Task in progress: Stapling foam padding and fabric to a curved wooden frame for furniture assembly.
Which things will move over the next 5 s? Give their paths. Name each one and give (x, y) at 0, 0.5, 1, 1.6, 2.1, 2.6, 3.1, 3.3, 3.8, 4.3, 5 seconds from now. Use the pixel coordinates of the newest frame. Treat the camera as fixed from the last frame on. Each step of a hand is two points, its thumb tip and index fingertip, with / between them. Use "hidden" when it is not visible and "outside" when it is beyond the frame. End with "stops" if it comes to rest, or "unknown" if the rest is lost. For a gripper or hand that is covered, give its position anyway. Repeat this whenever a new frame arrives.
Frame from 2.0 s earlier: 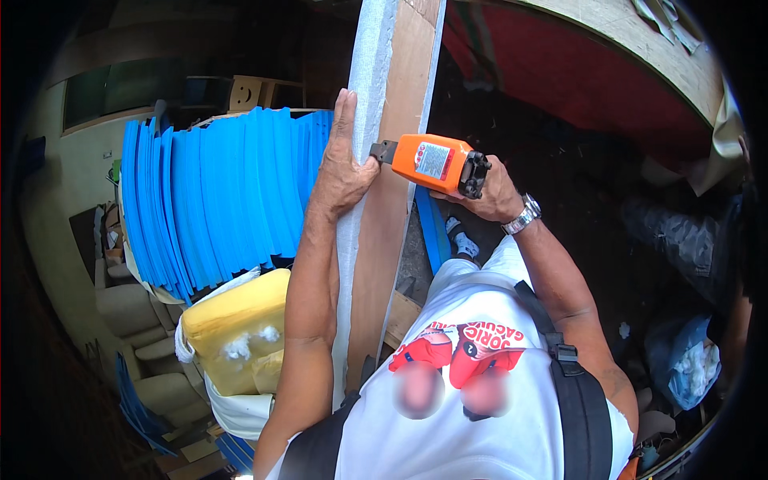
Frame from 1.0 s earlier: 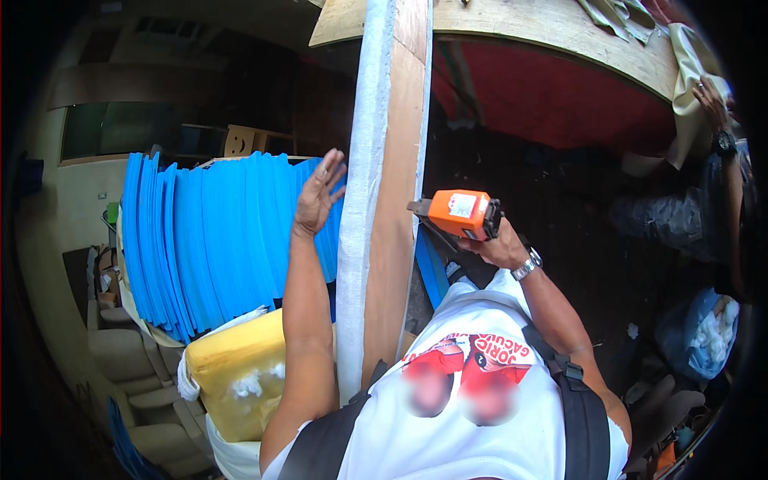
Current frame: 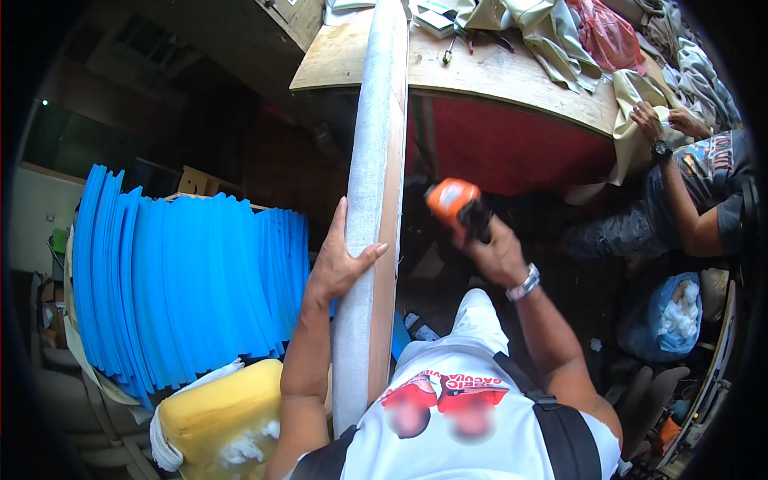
long wooden board with gray fabric padding: (370, 258) (381, 198) (365, 280) (337, 356) (336, 345) (333, 355) (350, 332) (346, 323) (354, 334) (365, 305) (373, 300)
orange pneumatic staple gun: (460, 206) (502, 74) stops
left hand: (386, 246)/(344, 202) (374, 226)/(339, 194) (314, 241)/(329, 215) (274, 318)/(319, 259) (285, 308)/(323, 258) (287, 309)/(274, 277) (295, 262)/(327, 245) (304, 234)/(336, 220) (367, 276)/(338, 238) (332, 203)/(360, 201) (367, 200)/(349, 174)
right hand: (458, 239)/(470, 221) (515, 81)/(506, 68) (394, 227)/(389, 227) (368, 258)/(364, 264) (363, 248)/(356, 256) (331, 258)/(326, 262) (368, 240)/(365, 249) (365, 243)/(365, 255) (380, 242)/(377, 254) (388, 242)/(386, 253) (386, 243)/(382, 251)

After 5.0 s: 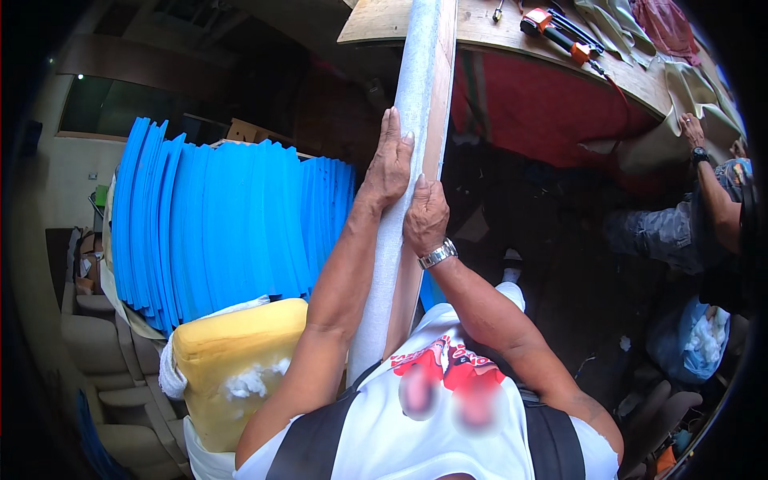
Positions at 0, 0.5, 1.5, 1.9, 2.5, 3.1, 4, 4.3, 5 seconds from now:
long wooden board with gray fabric padding: (401, 234) (409, 223) (421, 179) (433, 194) (424, 223) (400, 239) (393, 258) (402, 253) (416, 258)
orange pneumatic staple gun: (554, 32) (554, 32) (550, 9) (498, 139) (471, 175) (477, 188) (463, 220) (466, 222) (474, 208)
left hand: (405, 135)/(390, 111) (406, 169)/(386, 139) (414, 150)/(395, 110) (425, 157)/(409, 115) (418, 171)/(402, 126) (358, 161)/(370, 161) (380, 189)/(376, 170) (396, 198)/(381, 173) (408, 213)/(384, 178)
right hand: (422, 179)/(418, 190) (428, 174)/(429, 177) (556, 24)/(562, 13) (503, 162)/(497, 149) (475, 199)/(470, 178) (482, 215)/(475, 200) (462, 248)/(462, 231) (464, 247)/(463, 229) (471, 235)/(470, 212)

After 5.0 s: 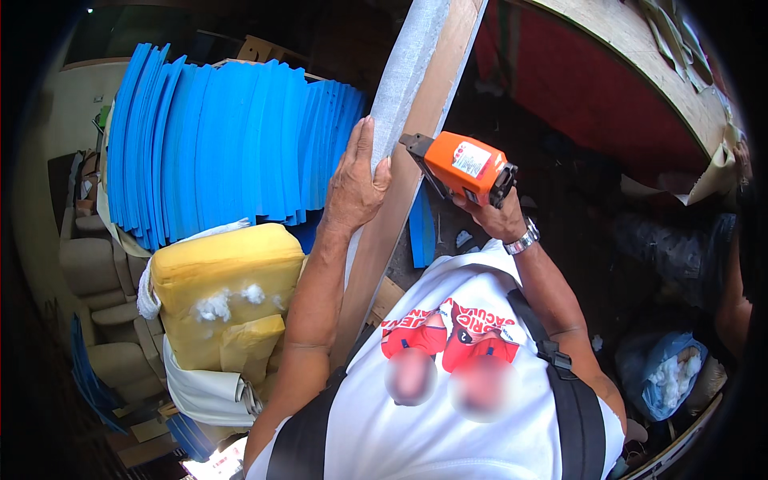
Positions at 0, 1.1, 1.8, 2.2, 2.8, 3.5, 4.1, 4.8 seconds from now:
long wooden board with gray fabric padding: (384, 210) (385, 178) (405, 131) (378, 182) (374, 176) (364, 191) (359, 196) (357, 181)
orange pneumatic staple gun: (466, 168) (509, 136) outside outside stops
screwdriver: outside outside outside outside outside (384, 168) (359, 124) (297, 154)
left hand: (385, 160)/(365, 119) (365, 177)/(335, 138) (424, 37)/(374, 10) (374, 131)/(323, 115) (347, 165)/(302, 155) (292, 199)/(277, 179) (278, 190)/(288, 200) (279, 207)/(283, 214)
right hand: (450, 199)/(455, 173) (514, 183)/(526, 140) outside outside outside (358, 197)/(357, 186) (353, 142)/(345, 136) (281, 160)/(281, 153)

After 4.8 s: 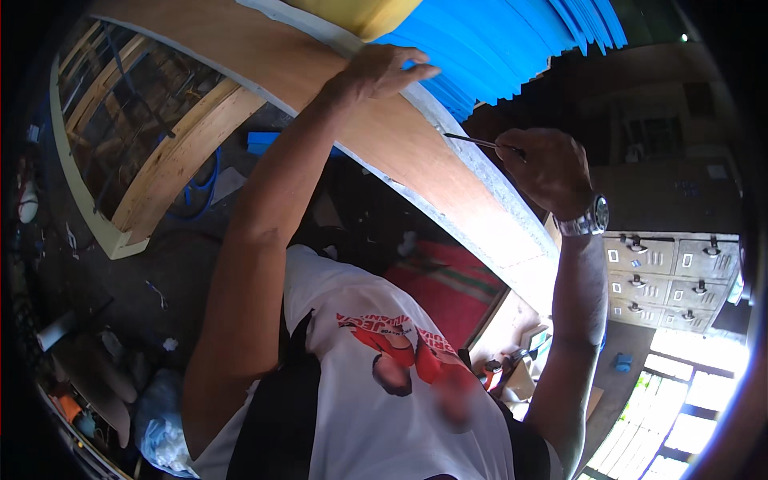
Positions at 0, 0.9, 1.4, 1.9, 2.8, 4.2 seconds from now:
long wooden board with gray fabric padding: (378, 126) (373, 112) (373, 112) (373, 112) (424, 184) (395, 147)
screwdriver: (492, 145) (455, 97) (484, 89) (482, 70) (548, 310) (540, 329)
left hand: (430, 74)/(410, 66) (439, 119)/(432, 112) (469, 119)/(455, 115) (470, 106)/(455, 103) (465, 110)/(443, 105) (485, 110)/(466, 102)
right hand: (507, 143)/(508, 142) (395, 49)/(397, 31) (465, 10)/outside (457, 40)/(475, 42) (548, 322)/(536, 301) (535, 353)/(536, 348)

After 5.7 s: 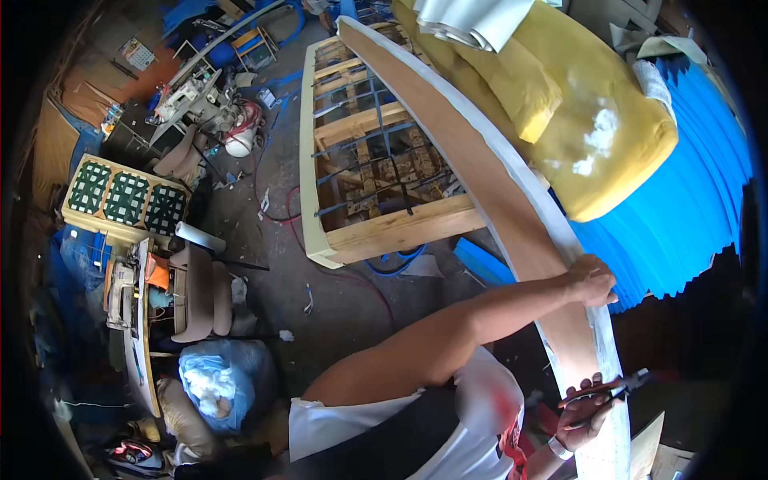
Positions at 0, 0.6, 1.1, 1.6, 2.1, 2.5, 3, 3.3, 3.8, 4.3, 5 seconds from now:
long wooden board with gray fabric padding: (546, 270) (555, 300) (558, 303) (560, 304) (574, 377) (563, 374) (540, 344) (544, 346) (549, 406) (549, 391) (558, 373)
pliers with red and black handles: (610, 390) (572, 368) (586, 368) (570, 376) outside outside stops
left hand: (612, 302)/(599, 290) (609, 304)/(595, 293) (608, 304)/(592, 295) (612, 305)/(594, 295) (604, 312)/(592, 301) (597, 320)/(590, 307) (501, 291)/(547, 284) (511, 304)/(551, 300) (533, 418)/(572, 403) (613, 396)/(594, 407) (612, 377)/(591, 405)
right hand: (608, 414)/(603, 398) (573, 380)/(570, 371) (584, 371)/(580, 370) (569, 386)/(582, 384) outside outside (520, 396)/(516, 377) (529, 387)/(532, 370) (528, 459)/(533, 446) (567, 443)/(554, 440) (581, 450)/(571, 438)

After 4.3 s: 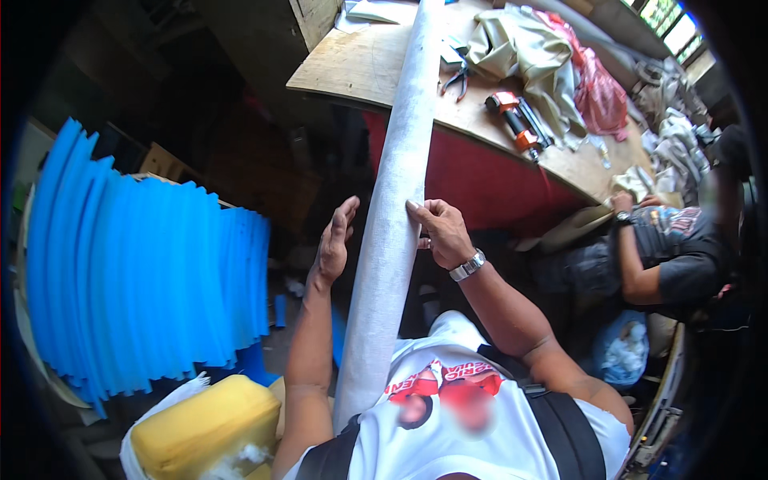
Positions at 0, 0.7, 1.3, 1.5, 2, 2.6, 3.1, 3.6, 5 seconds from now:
long wooden board with gray fabric padding: (386, 264) (358, 267) (369, 214) (366, 217) (384, 237) (391, 235) (404, 249) (432, 223) hidden
orange pneumatic staple gun: (517, 121) (517, 121) (517, 121) (517, 121) (517, 121) (517, 121) (517, 121) (517, 121) (437, 182)
left hand: (334, 211)/(352, 200) (315, 215)/(352, 202) (377, 103)/(398, 104) (366, 111)/(375, 100) (397, 199)/(401, 169) (397, 99)/(395, 93) (423, 166)/(419, 136) (418, 172)/(419, 137) unknown
right hand: (410, 203)/(414, 210) (398, 173)/(395, 192) (398, 168)/(391, 182) (393, 170)/(388, 184) (411, 180)/(404, 191) (414, 182)/(405, 196) (423, 186)/(413, 197) (503, 129)/(515, 121) (454, 194)/(451, 178)

